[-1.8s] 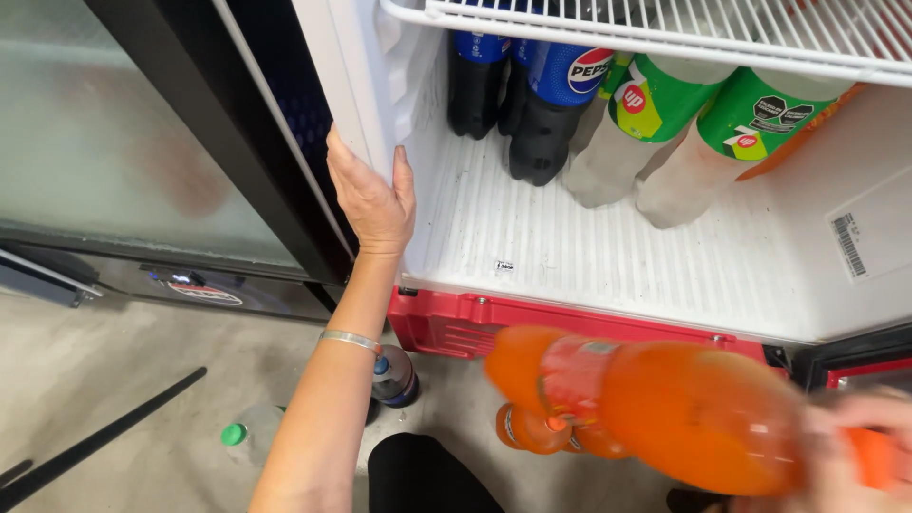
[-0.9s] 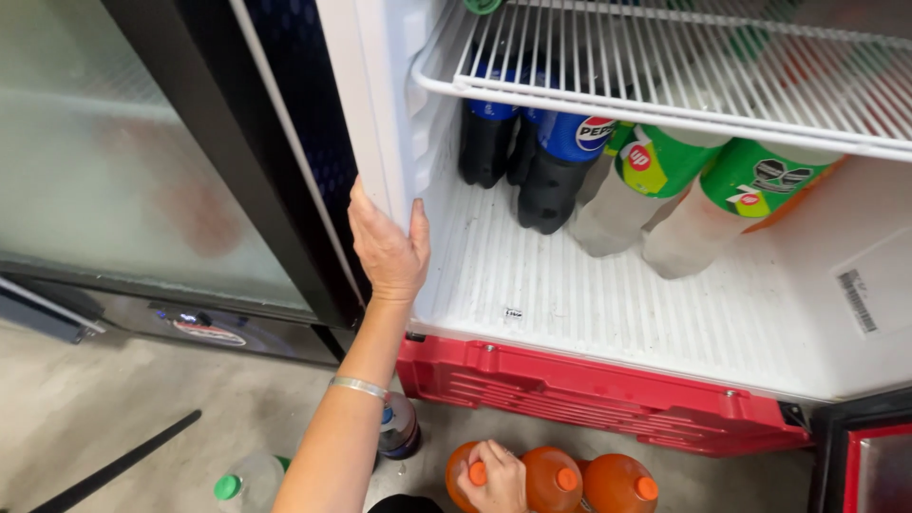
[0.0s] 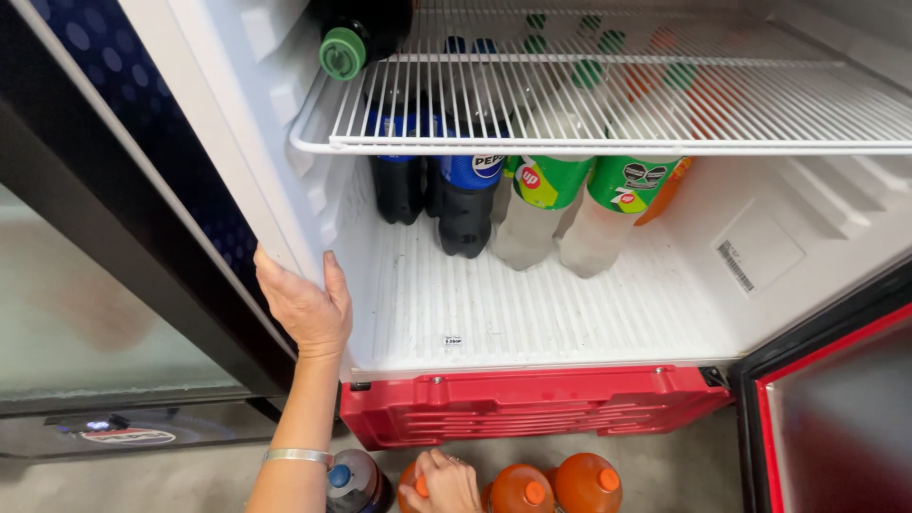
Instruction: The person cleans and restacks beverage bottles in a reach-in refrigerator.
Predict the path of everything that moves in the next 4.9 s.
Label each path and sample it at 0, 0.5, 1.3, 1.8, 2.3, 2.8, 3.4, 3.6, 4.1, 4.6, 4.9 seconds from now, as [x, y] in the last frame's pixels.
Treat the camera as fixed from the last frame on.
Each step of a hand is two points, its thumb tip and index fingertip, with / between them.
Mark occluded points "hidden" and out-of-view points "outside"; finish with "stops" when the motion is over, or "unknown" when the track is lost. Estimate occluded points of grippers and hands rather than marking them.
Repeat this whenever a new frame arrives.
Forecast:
7up bottle with green label: [620, 192] [620, 192] [640, 213] [643, 243] [644, 337] outside outside outside hidden hidden hidden
right hand: [406, 490]/[425, 474] [628, 224]/[642, 224] [698, 144]/[736, 135] [708, 213]/[726, 219] [735, 319]/[738, 323] [580, 467]/[590, 455] outside outside outside [482, 464]/[479, 461] [557, 241]/[568, 231]

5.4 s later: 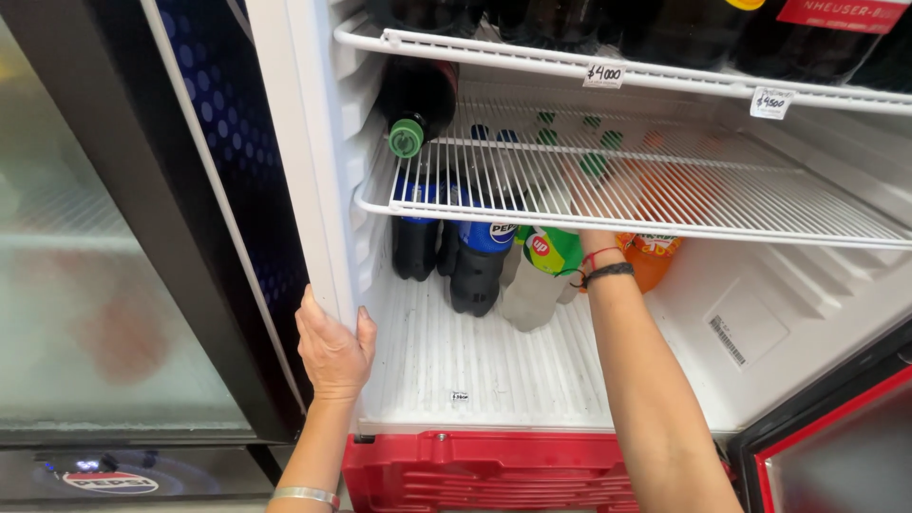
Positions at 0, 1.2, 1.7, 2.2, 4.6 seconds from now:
7up bottle with green label: [549, 254] [584, 301] [555, 340] [574, 410] hidden
right hand: [565, 173]/[599, 175] [635, 265]/[649, 281] [601, 330]/[615, 346] [660, 413]/[660, 418] outside

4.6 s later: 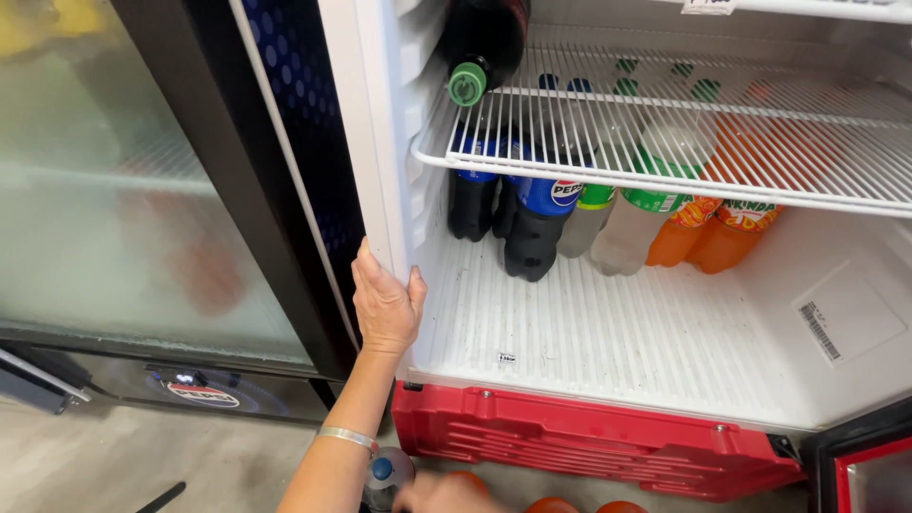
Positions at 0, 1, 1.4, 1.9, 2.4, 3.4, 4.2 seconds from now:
Pepsi bottle with blue label: [544, 205] [543, 206] [539, 205] [524, 208] [519, 211] [579, 313] [585, 454]
left hand: [415, 271]/[363, 234] [416, 275]/[364, 240] [414, 273]/[362, 239] [413, 271]/[361, 238] [418, 276]/[367, 242] [416, 273]/[366, 238] [402, 292]/[362, 244]
right hand: [427, 509]/[428, 506] [565, 99]/[599, 91] [552, 98]/[588, 93] [513, 100]/[548, 89] [454, 148]/[480, 119] [615, 329]/[631, 350] [724, 452]/[740, 453]

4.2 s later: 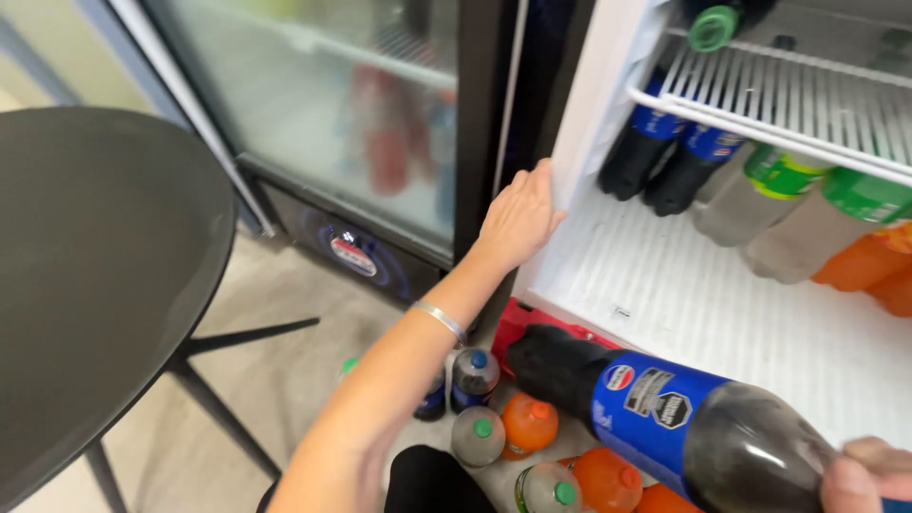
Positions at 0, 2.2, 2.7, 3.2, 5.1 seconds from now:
Pepsi bottle with blue label: [670, 416] hidden hidden hidden [333, 457]
Pepsi bottle with blue label: [703, 154] [703, 154] [703, 154] [700, 135] hidden

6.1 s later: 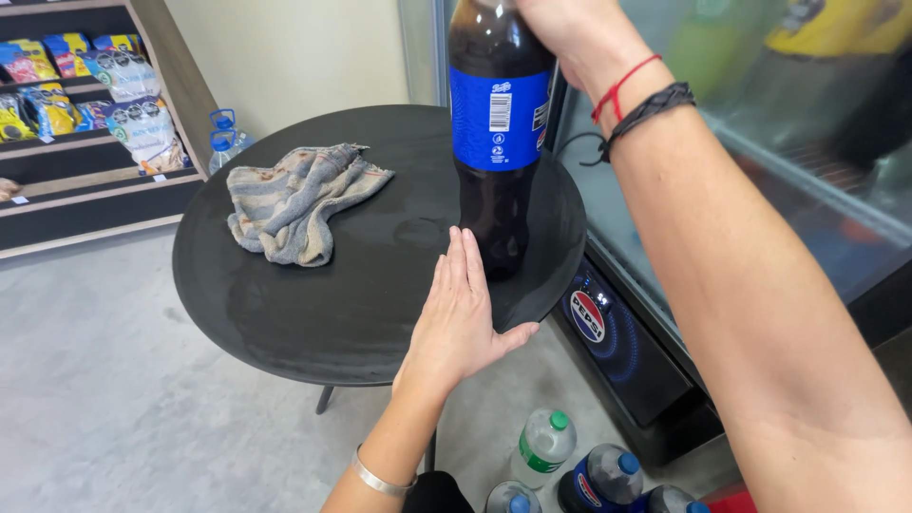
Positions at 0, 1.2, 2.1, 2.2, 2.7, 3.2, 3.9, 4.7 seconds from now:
Pepsi bottle with blue label: [500, 125] [451, 141] hidden hidden hidden hidden hidden hidden
gray cleaning cloth: [296, 201] hidden outside outside outside outside outside outside

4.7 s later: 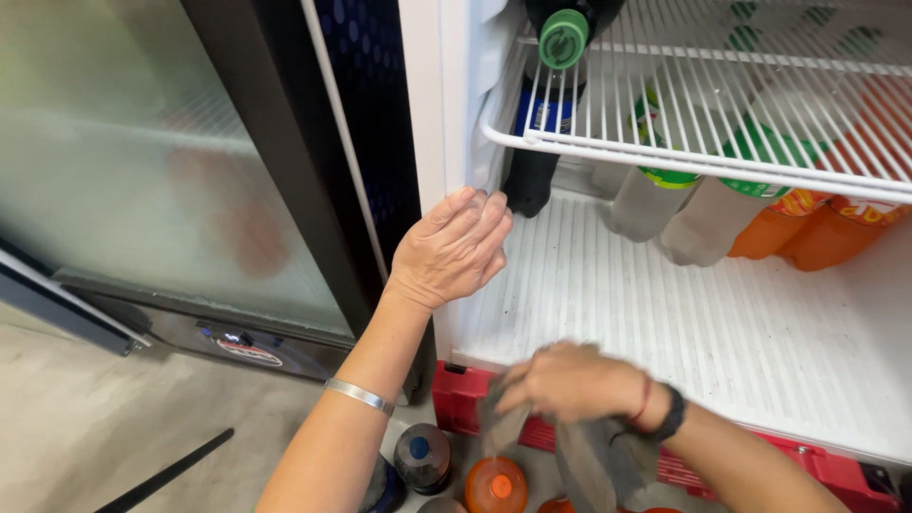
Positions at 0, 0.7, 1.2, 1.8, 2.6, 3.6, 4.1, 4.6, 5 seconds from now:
gray cleaning cloth: [584, 435] [581, 274] [656, 367] [667, 305] [772, 319] [863, 362] [816, 323] [824, 499] [816, 326]
left hand: [498, 236]/[497, 209] [498, 241]/[496, 213] [496, 233]/[494, 210] [491, 240]/[490, 216] [487, 234]/[485, 218] [485, 234]/[485, 217] [445, 237]/[451, 217] [445, 226]/[451, 212] [474, 232]/[479, 209]
right hand: [540, 408]/[502, 414] [559, 258]/[550, 239] [644, 359]/[611, 346] [631, 294]/[632, 266] [746, 307]/[754, 276] [877, 342]/[884, 318] [802, 298]/[823, 289] [819, 465]/[838, 480] [788, 313]/[813, 285]

